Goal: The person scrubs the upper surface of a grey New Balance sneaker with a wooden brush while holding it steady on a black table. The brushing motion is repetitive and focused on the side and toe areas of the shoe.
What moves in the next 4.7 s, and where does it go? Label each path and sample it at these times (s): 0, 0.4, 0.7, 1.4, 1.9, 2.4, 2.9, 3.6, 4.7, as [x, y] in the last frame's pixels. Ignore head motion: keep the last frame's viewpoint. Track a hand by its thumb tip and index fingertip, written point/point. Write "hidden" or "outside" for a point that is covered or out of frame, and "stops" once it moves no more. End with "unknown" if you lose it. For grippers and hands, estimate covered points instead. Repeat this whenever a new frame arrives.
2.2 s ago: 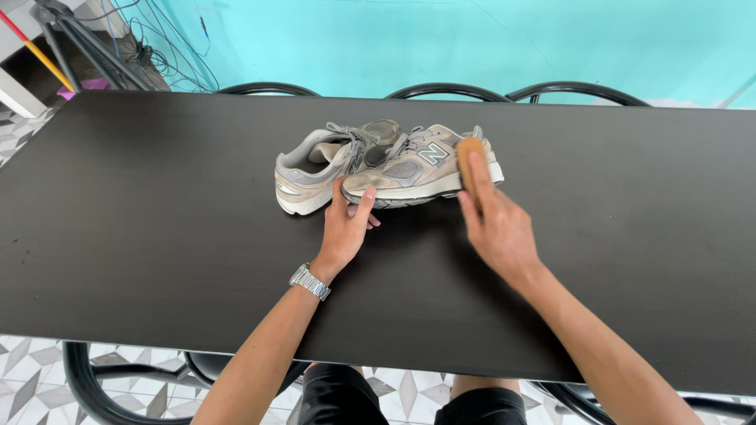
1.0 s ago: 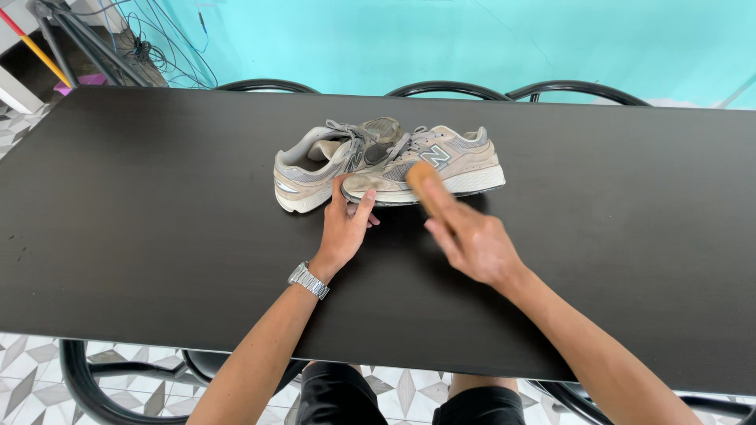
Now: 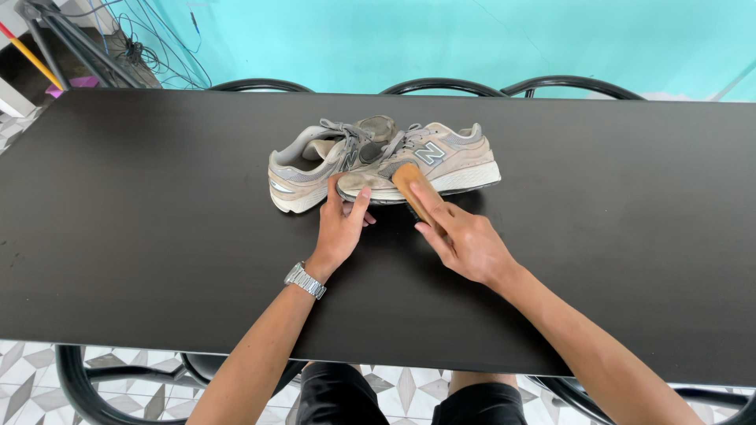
wooden shoe brush: [419, 196] [462, 166] [456, 163] [456, 164] [380, 176] [434, 178] [510, 166] [444, 192] [436, 208]
right hand: [425, 220]/[420, 183] [456, 194]/[456, 158] [446, 198]/[441, 162] [452, 195]/[451, 157] [386, 198]/[363, 165] [436, 210]/[427, 178] [496, 183]/[522, 147] [438, 220]/[448, 172] [432, 230]/[441, 183]

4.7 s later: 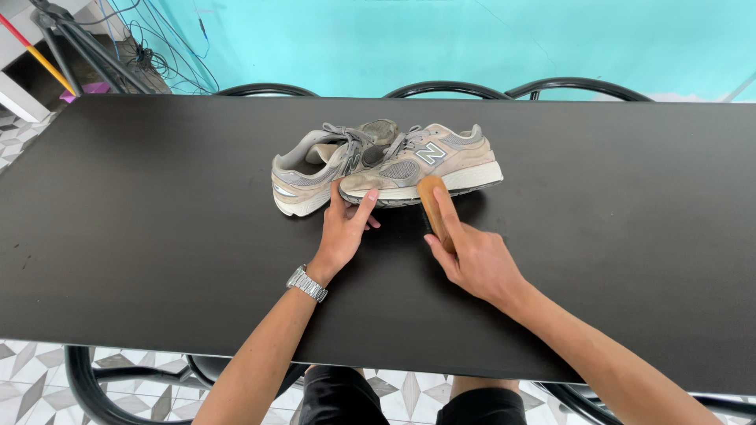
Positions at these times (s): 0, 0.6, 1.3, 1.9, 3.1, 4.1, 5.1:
wooden shoe brush: [438, 211] [500, 177] [456, 175] [479, 165] [495, 161] [484, 164] [456, 180]
right hand: [435, 233]/[443, 186] [491, 195]/[503, 153] [453, 207]/[451, 166] [469, 196]/[472, 154] [481, 189]/[485, 150] [475, 195]/[478, 154] [455, 209]/[455, 169]

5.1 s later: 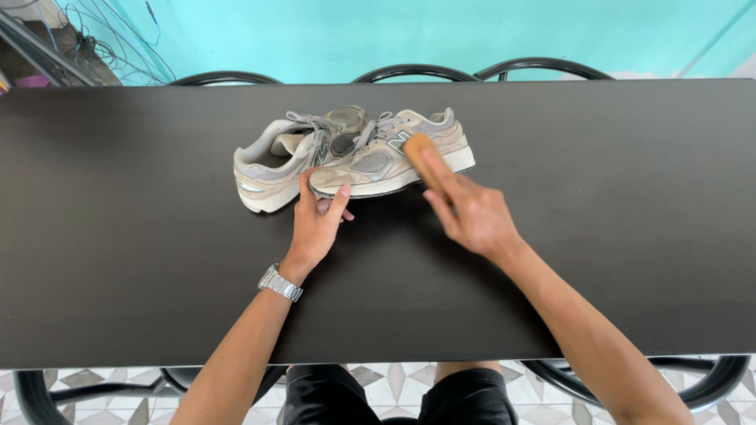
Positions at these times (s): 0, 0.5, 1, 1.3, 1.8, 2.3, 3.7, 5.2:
wooden shoe brush: [428, 165] [419, 176] [423, 176] [479, 148] [457, 149] [468, 145] [456, 159] [469, 147]
right hand: [428, 195]/[426, 155] [420, 204]/[423, 160] [417, 201]/[442, 150] [458, 171]/[488, 127] [446, 180]/[461, 133] [453, 177]/[469, 132] [443, 184]/[467, 138] [453, 178]/[468, 133]

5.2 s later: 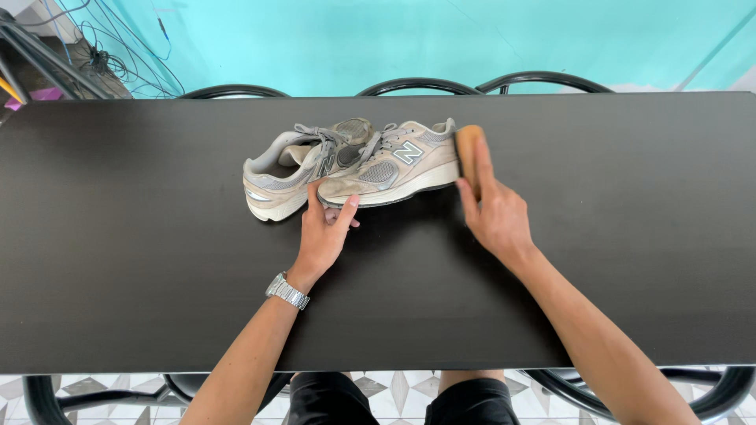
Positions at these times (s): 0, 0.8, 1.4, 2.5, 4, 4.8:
wooden shoe brush: [471, 159] [426, 193] [428, 192] [462, 172] [455, 169] [444, 178]
right hand: [455, 189]/[470, 146] [425, 214]/[438, 167] [427, 215]/[438, 167] [448, 196]/[468, 152] [449, 195]/[458, 150] [440, 203]/[448, 157]

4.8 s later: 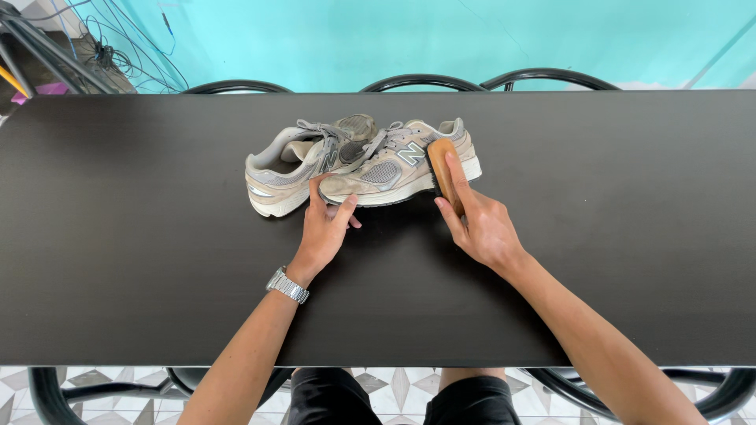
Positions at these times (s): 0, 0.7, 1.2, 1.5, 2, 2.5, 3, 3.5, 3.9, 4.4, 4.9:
wooden shoe brush: [446, 175] [481, 161] [463, 162] [476, 163] [441, 178] [472, 161] [444, 174] [438, 180] [485, 160] [439, 179] [441, 178]
left hand: [354, 198]/[335, 179] [355, 197]/[335, 180] [354, 196]/[334, 176] [358, 195]/[343, 164] [376, 206]/[380, 176] [378, 205]/[376, 178] [373, 201]/[384, 183] [373, 202]/[386, 186] [378, 205]/[383, 184] [370, 201]/[356, 173] [363, 198]/[320, 165]
right hand: [442, 200]/[451, 154] [468, 179]/[487, 139] [452, 189]/[468, 143] [461, 185]/[482, 143] [435, 206]/[441, 160] [461, 186]/[478, 142] [439, 202]/[442, 157] [437, 206]/[445, 160] [468, 182]/[485, 140] [436, 203]/[445, 157] [434, 205]/[448, 159]

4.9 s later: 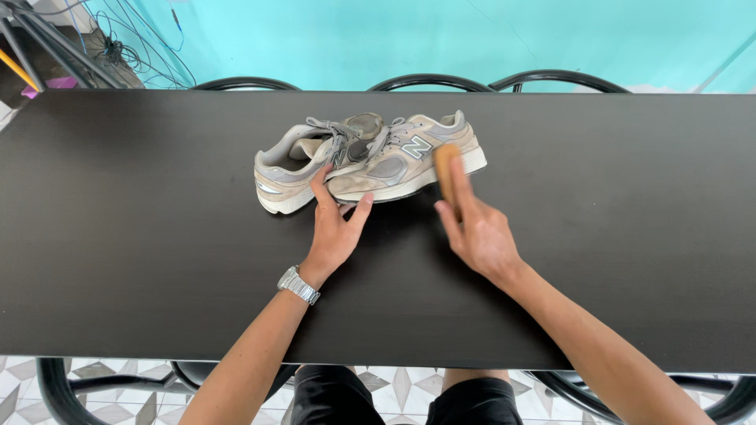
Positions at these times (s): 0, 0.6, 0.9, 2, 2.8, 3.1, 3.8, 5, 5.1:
wooden shoe brush: [450, 179] [454, 170] [398, 192] [499, 185] [378, 180] [409, 195] [498, 173] [422, 204] [441, 199]
left hand: [371, 198]/[328, 165] [367, 199]/[340, 172] [360, 198]/[342, 175] [360, 198]/[341, 177] [360, 197]/[343, 172] [358, 201]/[344, 176] [360, 199]/[343, 177] [353, 196]/[342, 178] [353, 195]/[342, 178]
right hand: [442, 207]/[457, 160] [446, 199]/[457, 153] [397, 222]/[390, 175] [492, 204]/[499, 162] [386, 210]/[373, 168] [415, 224]/[412, 191] [482, 196]/[505, 152] [432, 228]/[416, 200] [447, 224]/[436, 196]

